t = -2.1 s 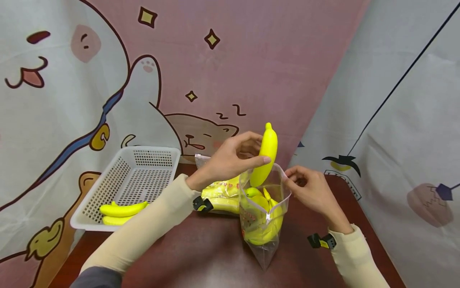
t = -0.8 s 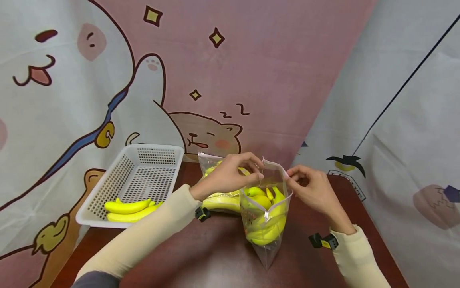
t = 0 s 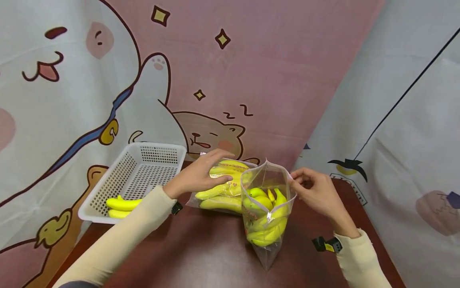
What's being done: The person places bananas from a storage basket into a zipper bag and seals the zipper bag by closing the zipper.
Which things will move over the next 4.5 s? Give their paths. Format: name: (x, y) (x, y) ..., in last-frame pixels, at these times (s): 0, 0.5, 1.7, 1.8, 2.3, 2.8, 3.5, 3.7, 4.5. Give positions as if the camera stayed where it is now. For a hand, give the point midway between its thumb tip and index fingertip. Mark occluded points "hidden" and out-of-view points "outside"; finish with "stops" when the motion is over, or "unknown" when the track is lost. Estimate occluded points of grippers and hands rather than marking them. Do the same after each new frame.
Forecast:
yellow banana: (127, 205) hidden (132, 205) (132, 205) (132, 203) (142, 187) (173, 175) (184, 172) (219, 160)
left hand: (238, 168) (207, 167) (142, 206) (141, 206) (143, 202) (156, 187) (184, 174) (193, 171) (228, 158)

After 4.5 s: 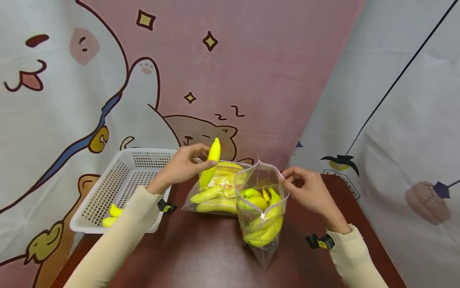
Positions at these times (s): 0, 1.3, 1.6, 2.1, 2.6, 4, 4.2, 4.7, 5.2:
yellow banana: (211, 163) (261, 176) (261, 183) hidden hidden hidden hidden hidden hidden
yellow banana: (116, 211) (116, 211) (116, 211) (116, 211) (116, 211) (116, 211) (116, 211) (116, 211) (126, 216)
left hand: (221, 160) (271, 174) (270, 182) (263, 179) (251, 174) (179, 183) (169, 187) (147, 206) (141, 212)

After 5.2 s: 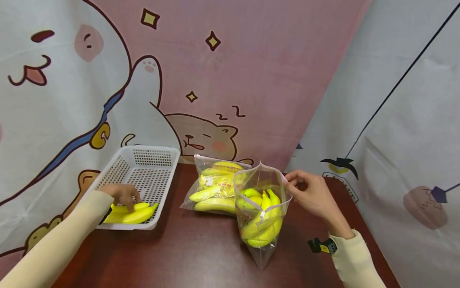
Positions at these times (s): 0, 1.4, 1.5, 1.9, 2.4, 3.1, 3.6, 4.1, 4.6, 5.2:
yellow banana: (129, 208) (156, 179) (159, 178) (174, 174) (191, 167) (217, 158) (238, 157) (254, 163) (261, 180) (260, 191)
left hand: (140, 209) (166, 174) (170, 173) (184, 168) (201, 163) (227, 153) (247, 148) (265, 155) (273, 174) (270, 188)

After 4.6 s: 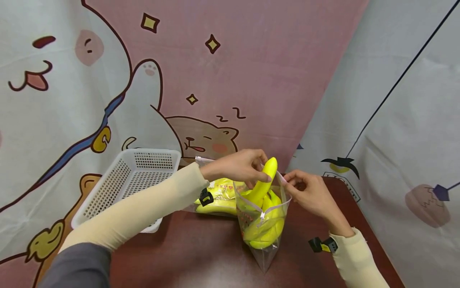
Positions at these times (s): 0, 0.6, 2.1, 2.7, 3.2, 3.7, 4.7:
yellow banana: (263, 182) (262, 192) hidden hidden hidden hidden hidden
left hand: (275, 175) (272, 189) (220, 164) (177, 170) (155, 200) (148, 220) (150, 205)

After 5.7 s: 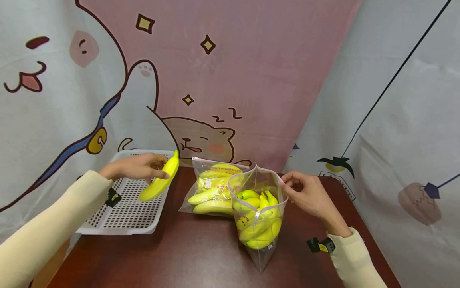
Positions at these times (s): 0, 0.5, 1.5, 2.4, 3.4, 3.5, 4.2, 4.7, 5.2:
long yellow banana: (163, 178) (189, 170) (245, 158) (261, 195) (267, 198) (267, 198) hidden hidden hidden
clear zipper bag: (258, 216) (258, 216) (257, 216) (256, 218) (260, 218) (260, 219) (254, 216) (245, 213) (240, 217)
left hand: (173, 176) (200, 167) (253, 152) (266, 200) (263, 217) (258, 217) (245, 198) (231, 194) (213, 197)
right hand: (285, 187) (284, 187) (283, 187) (283, 184) (287, 184) (288, 184) (290, 185) (289, 195) (287, 196)

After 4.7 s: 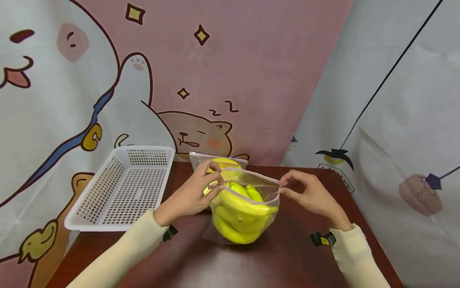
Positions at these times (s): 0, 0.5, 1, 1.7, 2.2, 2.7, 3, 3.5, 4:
clear zipper bag: (243, 209) (237, 212) (235, 212) (237, 212) (236, 216) (236, 217) (236, 217) stops
left hand: (228, 190) (210, 193) (207, 184) (215, 186) (218, 187) (218, 186) (217, 187) (212, 187) (206, 187)
right hand: (287, 189) (285, 191) (285, 190) (284, 187) (251, 187) (224, 189) (220, 190) (219, 191) (226, 192)

